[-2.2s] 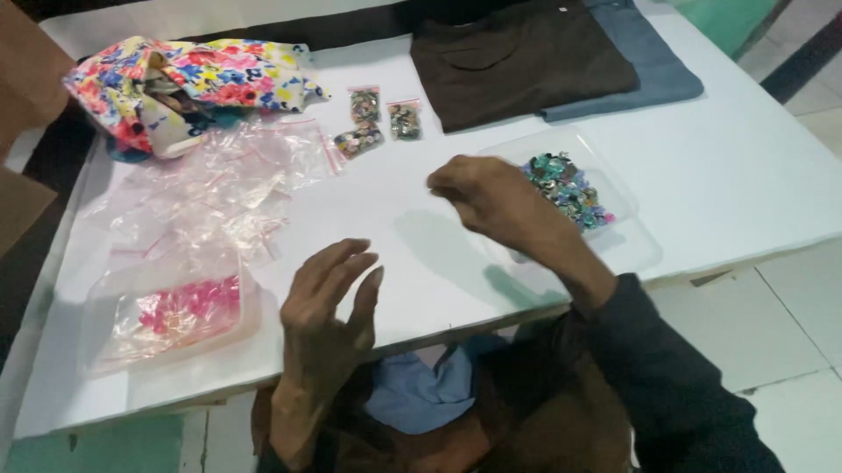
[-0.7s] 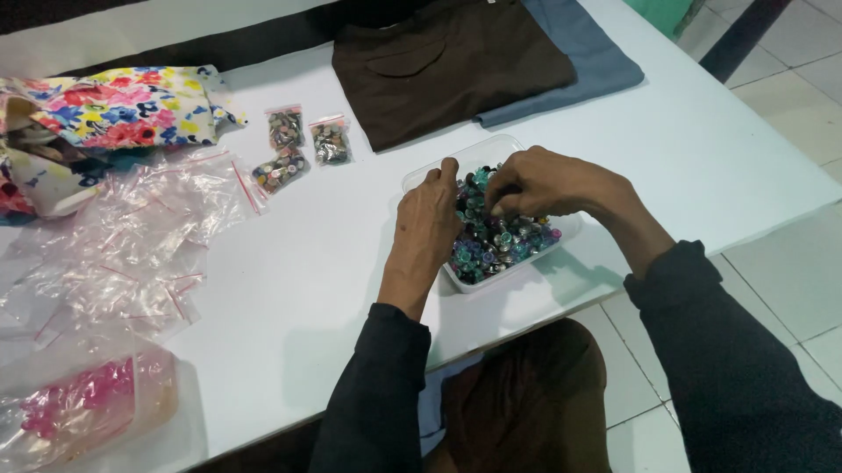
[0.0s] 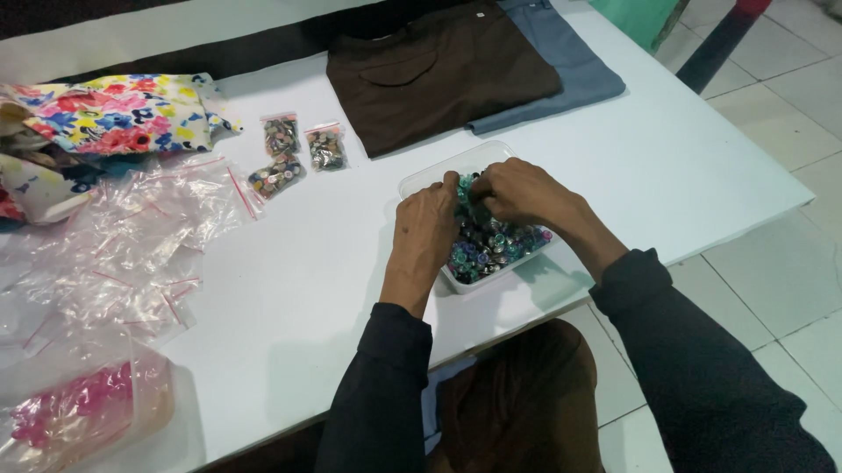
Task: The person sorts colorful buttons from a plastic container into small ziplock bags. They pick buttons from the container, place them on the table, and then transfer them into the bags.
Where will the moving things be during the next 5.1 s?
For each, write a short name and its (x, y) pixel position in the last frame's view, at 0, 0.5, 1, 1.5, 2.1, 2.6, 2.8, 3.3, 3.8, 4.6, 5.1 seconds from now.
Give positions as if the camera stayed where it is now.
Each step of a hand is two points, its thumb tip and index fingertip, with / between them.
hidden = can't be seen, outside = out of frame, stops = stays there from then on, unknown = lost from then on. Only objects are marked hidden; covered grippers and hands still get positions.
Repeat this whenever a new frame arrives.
left hand: (441, 217)/(451, 196) (437, 221)/(449, 196) (438, 219)/(445, 188) (455, 207)/(455, 177) (453, 204)/(455, 191) (452, 203)/(455, 190) (451, 208)/(457, 197) (448, 204)/(455, 195) (473, 209)/(465, 187) (464, 197)/(469, 180) (458, 204)/(465, 193)
right hand: (484, 204)/(480, 202) (501, 196)/(494, 196) (478, 194)/(475, 192) (479, 180)/(471, 184) (475, 196)/(481, 194) (486, 207)/(477, 206) (509, 200)/(492, 203) (507, 205)/(495, 203) (484, 189)/(480, 193) (523, 225)/(502, 239) (500, 191)/(497, 182)

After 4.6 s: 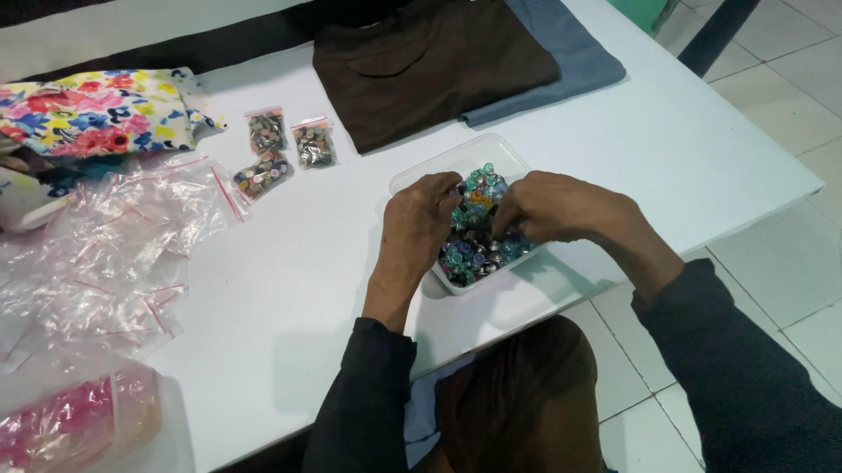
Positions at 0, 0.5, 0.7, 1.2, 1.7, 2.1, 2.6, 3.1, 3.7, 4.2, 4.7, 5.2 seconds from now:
left hand: (456, 195)/(460, 177) (450, 203)/(456, 191) (450, 203)/(454, 192) (443, 203)/(449, 188) (449, 203)/(452, 192) (448, 201)/(454, 185) (431, 186)/(433, 173) (430, 188)/(432, 176) (440, 200)/(442, 178) (443, 207)/(444, 176) (444, 209)/(451, 192) (459, 205)/(451, 184)
right hand: (517, 224)/(496, 238) (493, 186)/(491, 177) (478, 185)/(475, 177) (478, 194)/(475, 197) (469, 165)/(466, 181) (501, 194)/(486, 202) (499, 193)/(485, 199) (468, 207)/(463, 203) (476, 195)/(467, 196) (466, 186)/(459, 184) (506, 177)/(507, 175) (461, 190)/(457, 192)

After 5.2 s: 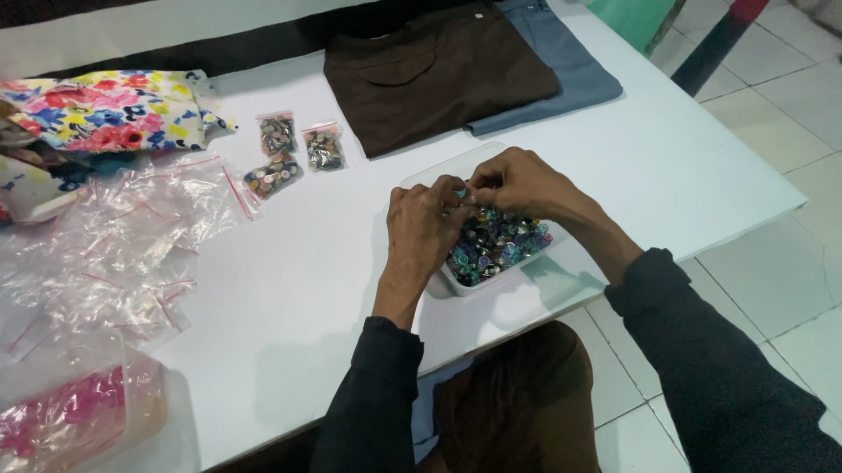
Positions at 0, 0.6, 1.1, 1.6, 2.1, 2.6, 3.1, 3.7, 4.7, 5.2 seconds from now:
first bunch of pink buttons: hidden hidden (454, 192) (455, 192) (457, 193) (458, 194) (393, 227) (313, 267) (318, 270) (322, 272)
left hand: (468, 211)/(462, 191) (470, 209)/(460, 198) (456, 200)/(454, 190) (456, 200)/(452, 191) (453, 201)/(450, 191) (455, 203)/(454, 190) (448, 191)/(450, 185) (301, 273)/(298, 267) (310, 289)/(299, 256) (303, 286)/(298, 253)
right hand: (471, 196)/(467, 198) (466, 199)/(469, 204) (481, 192)/(477, 193) (463, 191)/(460, 179) (465, 196)/(464, 190) (471, 193)/(461, 190) (457, 193)/(448, 182) (314, 274)/(305, 259) (318, 280)/(311, 255) (307, 285)/(310, 255)

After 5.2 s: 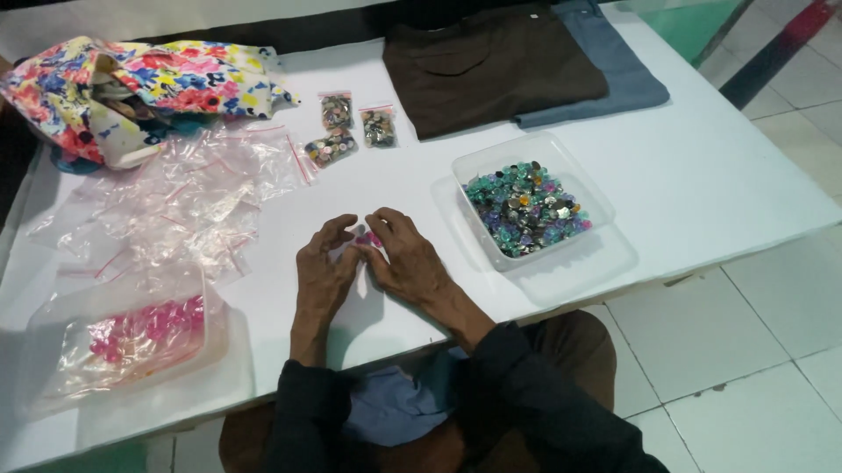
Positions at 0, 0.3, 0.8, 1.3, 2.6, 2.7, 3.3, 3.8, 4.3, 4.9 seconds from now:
left hand: (355, 248)/(353, 217) (364, 222)/(365, 208) (523, 222)/(529, 214) (513, 216)/(518, 211) (515, 192)/(522, 180) (512, 188)/(517, 175) (508, 188)/(514, 176) (513, 194)/(520, 179) (516, 194)/(519, 183) (522, 188)/(522, 165)
right hand: (360, 247)/(365, 219) (419, 249)/(414, 240) (548, 185)/(547, 183) (531, 176)/(518, 177) (531, 187)/(510, 184) (532, 186)/(518, 183) (537, 207)/(535, 194) (529, 181)/(525, 181) (528, 181)/(524, 183) (531, 183)/(524, 169)

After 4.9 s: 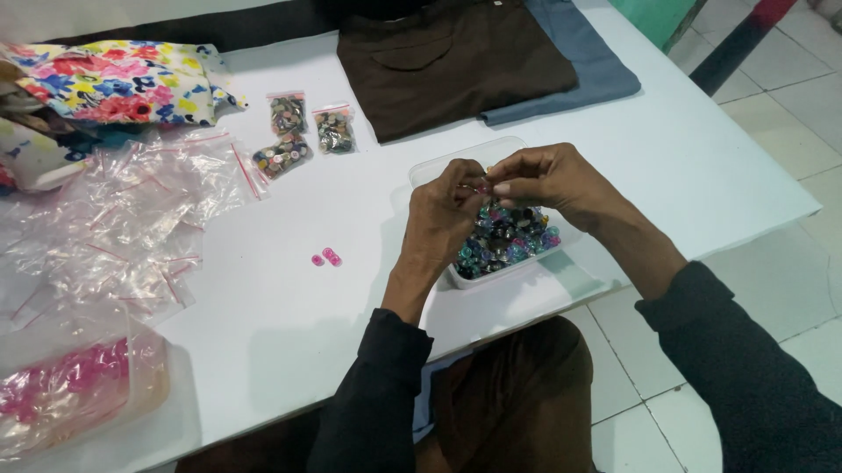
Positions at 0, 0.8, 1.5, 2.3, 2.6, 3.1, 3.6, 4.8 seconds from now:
second bunch of pink buttons: (471, 188) (393, 228) (329, 262) stops
left hand: (487, 196)/(486, 171) (317, 278)/(310, 271) (327, 276)/(313, 253) (468, 244)/(481, 234) (466, 253)/(481, 259) (461, 233)/(484, 226) (457, 206)/(478, 178) (449, 210)/(469, 175)
right hand: (497, 190)/(489, 175) (340, 274)/(336, 258) (336, 267)/(337, 243) (512, 221)/(503, 219) (497, 203)/(483, 194) (515, 193)/(498, 192) (500, 200)/(490, 205) (473, 173)/(456, 171)

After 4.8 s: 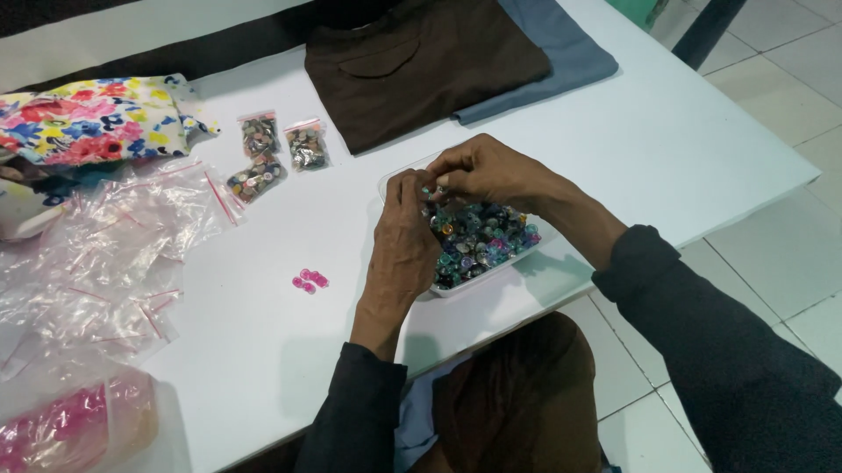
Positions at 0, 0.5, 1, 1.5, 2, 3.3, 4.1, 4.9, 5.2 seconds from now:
left hand: (415, 222)/(431, 184) (413, 225)/(434, 180) (415, 228)/(432, 181) (414, 228)/(432, 181) (412, 230)/(431, 181) (416, 224)/(434, 184) (433, 216)/(441, 189) (444, 215)/(451, 202) (441, 215)/(442, 194)
right hand: (436, 181)/(420, 181) (487, 178)/(478, 184) (463, 186)/(472, 198) (431, 171)/(446, 206) (457, 153)/(458, 168) (472, 209)/(468, 206) (459, 196)/(458, 195) (477, 232)/(475, 220) (477, 213)/(471, 200)

